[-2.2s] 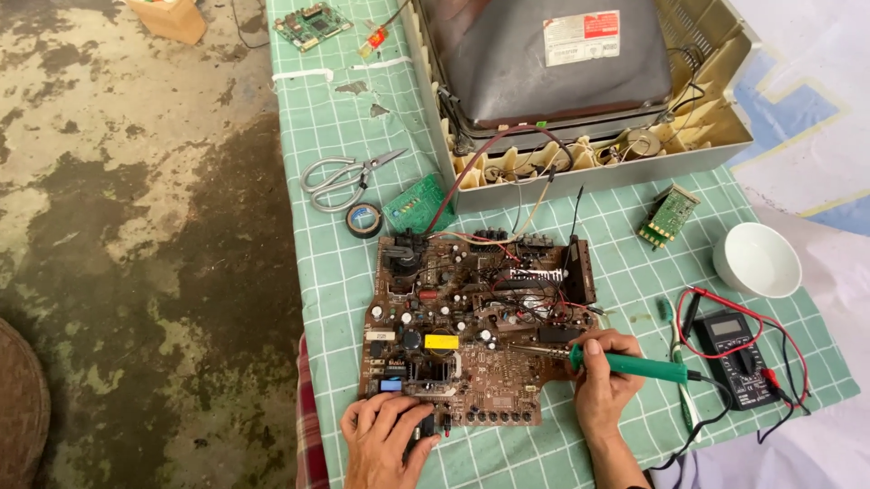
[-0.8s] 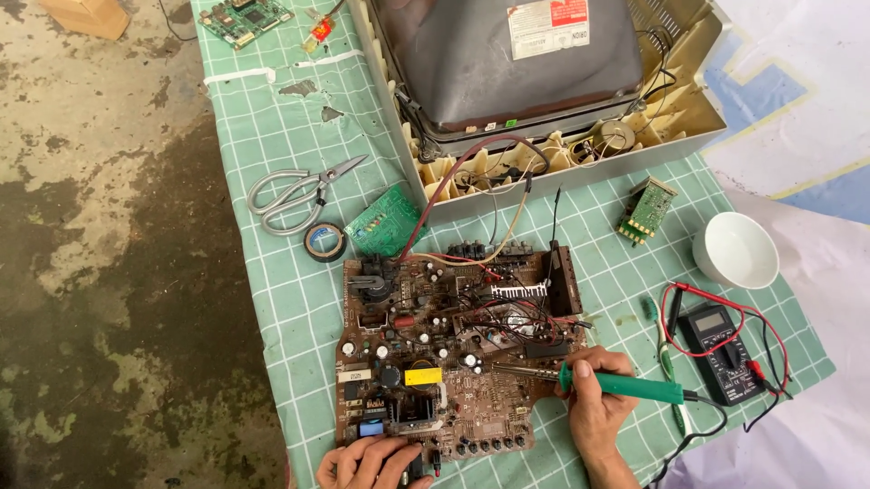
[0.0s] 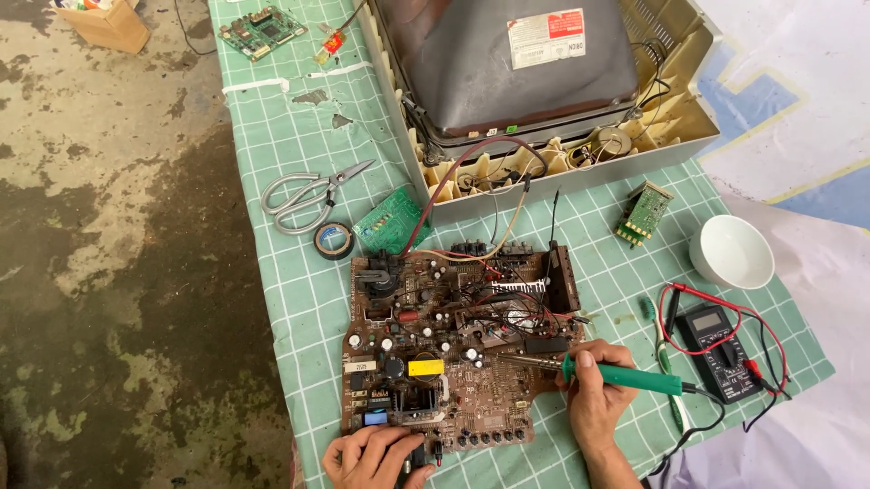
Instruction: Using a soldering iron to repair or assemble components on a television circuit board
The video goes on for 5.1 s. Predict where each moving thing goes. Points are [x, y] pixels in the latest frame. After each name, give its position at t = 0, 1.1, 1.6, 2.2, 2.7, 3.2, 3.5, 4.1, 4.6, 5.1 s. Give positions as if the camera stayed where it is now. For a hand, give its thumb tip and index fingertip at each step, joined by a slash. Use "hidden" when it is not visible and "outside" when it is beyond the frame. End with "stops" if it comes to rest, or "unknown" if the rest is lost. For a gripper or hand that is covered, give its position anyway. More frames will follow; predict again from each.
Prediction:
green-handled soldering iron: [598, 372] [591, 383] [607, 387] [582, 390] [581, 392] [574, 397] [574, 402] [575, 394] [596, 394] [578, 396]
right hand: [583, 354]/[586, 360] [575, 364]/[582, 372] [595, 371]/[599, 375] [563, 377]/[569, 382] [563, 378]/[571, 385] [557, 384]/[562, 387] [555, 390]/[562, 389] [559, 381]/[565, 382] [585, 380]/[590, 380] [560, 385]/[565, 386]

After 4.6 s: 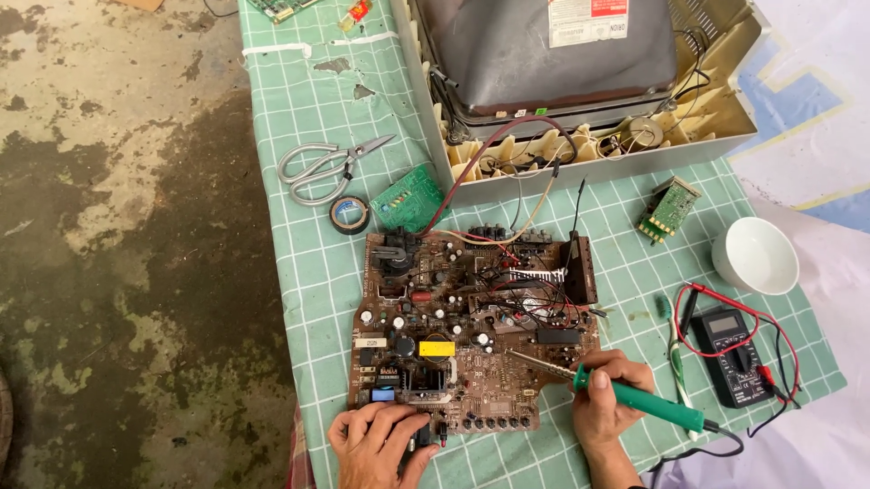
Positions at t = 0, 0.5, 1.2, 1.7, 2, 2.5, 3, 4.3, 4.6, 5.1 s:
green-handled soldering iron: [609, 388] [590, 389] [580, 388] [580, 383] [573, 384] [580, 383] [595, 384] [613, 382] stops
right hand: [599, 374]/[604, 374] [572, 377]/[577, 379] [561, 376]/[568, 379] [563, 373]/[568, 376] [555, 375]/[563, 373] [562, 374]/[566, 375] [579, 370]/[586, 373] [598, 367]/[603, 373] stops

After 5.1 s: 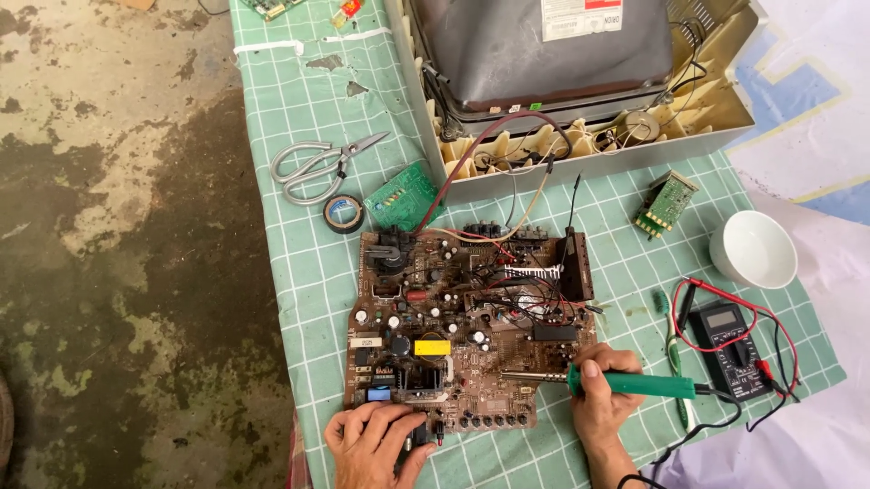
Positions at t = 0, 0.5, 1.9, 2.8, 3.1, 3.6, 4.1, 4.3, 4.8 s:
green-handled soldering iron: [604, 382] [646, 388] [636, 387] [638, 381] [639, 385] [638, 386] [635, 389] [633, 386] [661, 385]
right hand: [587, 363]/[596, 374] [639, 365]/[643, 377] [629, 363]/[635, 378] [633, 355]/[637, 370] [634, 360]/[639, 374] [633, 360]/[639, 376] [627, 362]/[635, 378] [626, 359]/[635, 371] [671, 370]/[662, 375]

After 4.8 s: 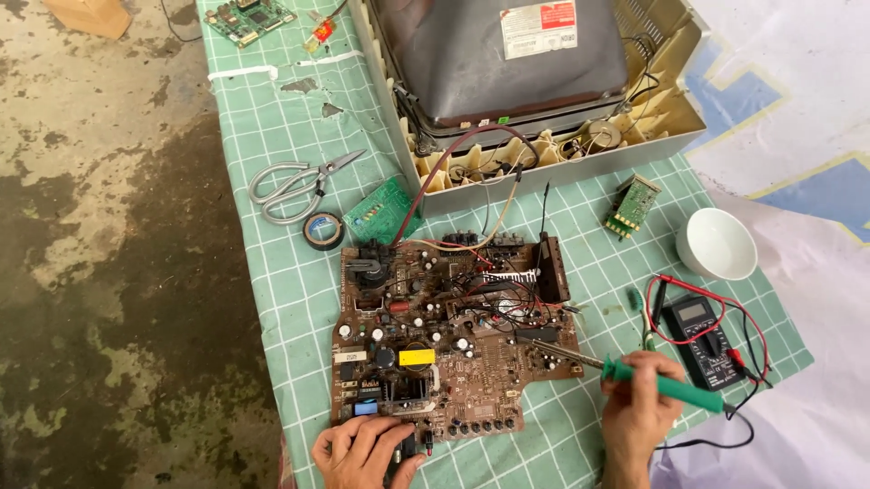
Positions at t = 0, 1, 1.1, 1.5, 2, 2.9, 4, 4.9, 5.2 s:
green-handled soldering iron: [636, 379] [662, 388] [658, 387] [661, 399] [658, 365] [666, 376] [672, 427] [616, 447] [607, 444]
right hand: [644, 364]/[636, 370] [671, 371]/[673, 380] [670, 372]/[673, 384] [674, 382]/[674, 390] [672, 346]/[667, 359] [678, 361]/[674, 370] [691, 413]/[688, 423] [630, 455]/[635, 458] [618, 447]/[613, 455]

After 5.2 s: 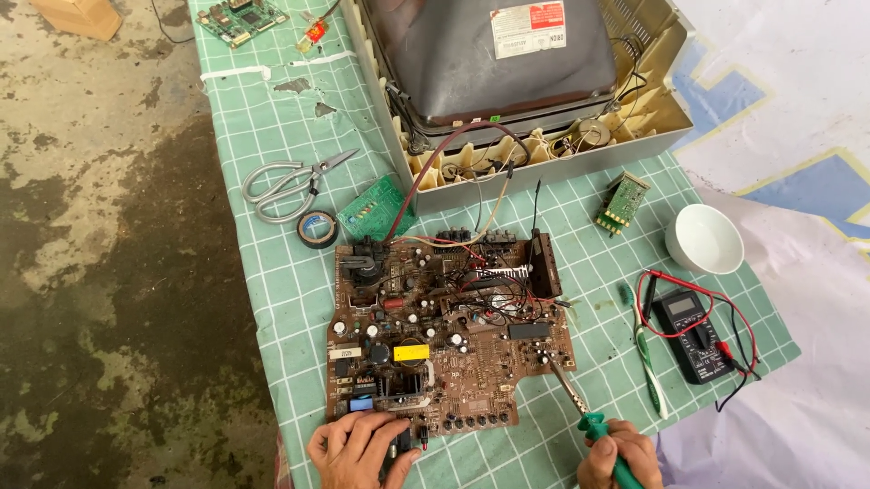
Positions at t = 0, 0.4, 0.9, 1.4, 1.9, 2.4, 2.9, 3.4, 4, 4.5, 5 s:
green-handled soldering iron: [600, 436] [607, 436] [615, 434] [619, 435] [657, 441] [647, 439] [663, 425] [667, 404] [664, 406] stops
right hand: [610, 438]/[605, 447] [619, 435]/[614, 445] [627, 427]/[610, 433] [635, 429]/[613, 437] [678, 436]/[683, 439] [662, 429]/[667, 437] [676, 407]/[674, 417] [688, 388]/[684, 399] [681, 389]/[676, 398] [675, 390]/[672, 399] [670, 391]/[662, 400]

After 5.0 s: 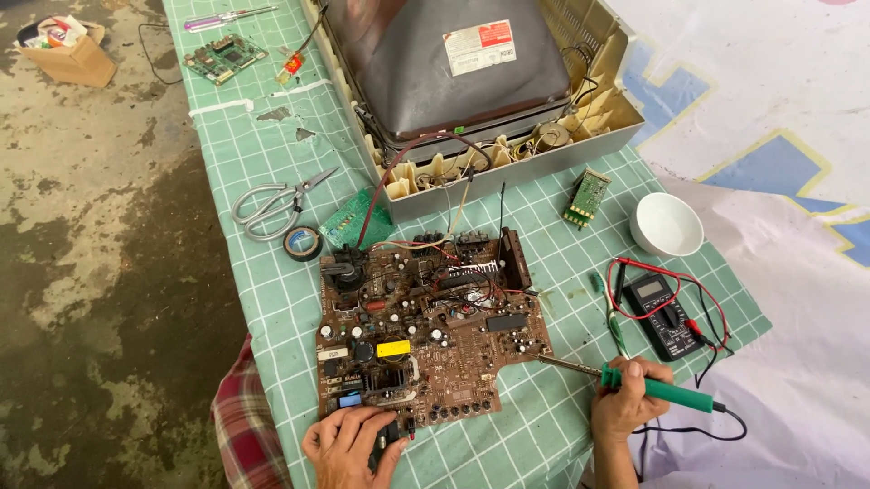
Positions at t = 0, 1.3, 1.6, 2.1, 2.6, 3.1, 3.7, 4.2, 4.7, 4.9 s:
green-handled soldering iron: [629, 383] [626, 391] [611, 406] [547, 416] [526, 419] [540, 418] [598, 415] [646, 363] [632, 324] [631, 323]
right hand: [636, 365]/[632, 375] [627, 375]/[627, 384] [615, 392]/[616, 401] [536, 407]/[546, 416] [510, 406]/[524, 420] [528, 409]/[539, 424] [592, 402]/[592, 417] [655, 346]/[654, 358] [635, 308]/[634, 317] [635, 304]/[633, 317]

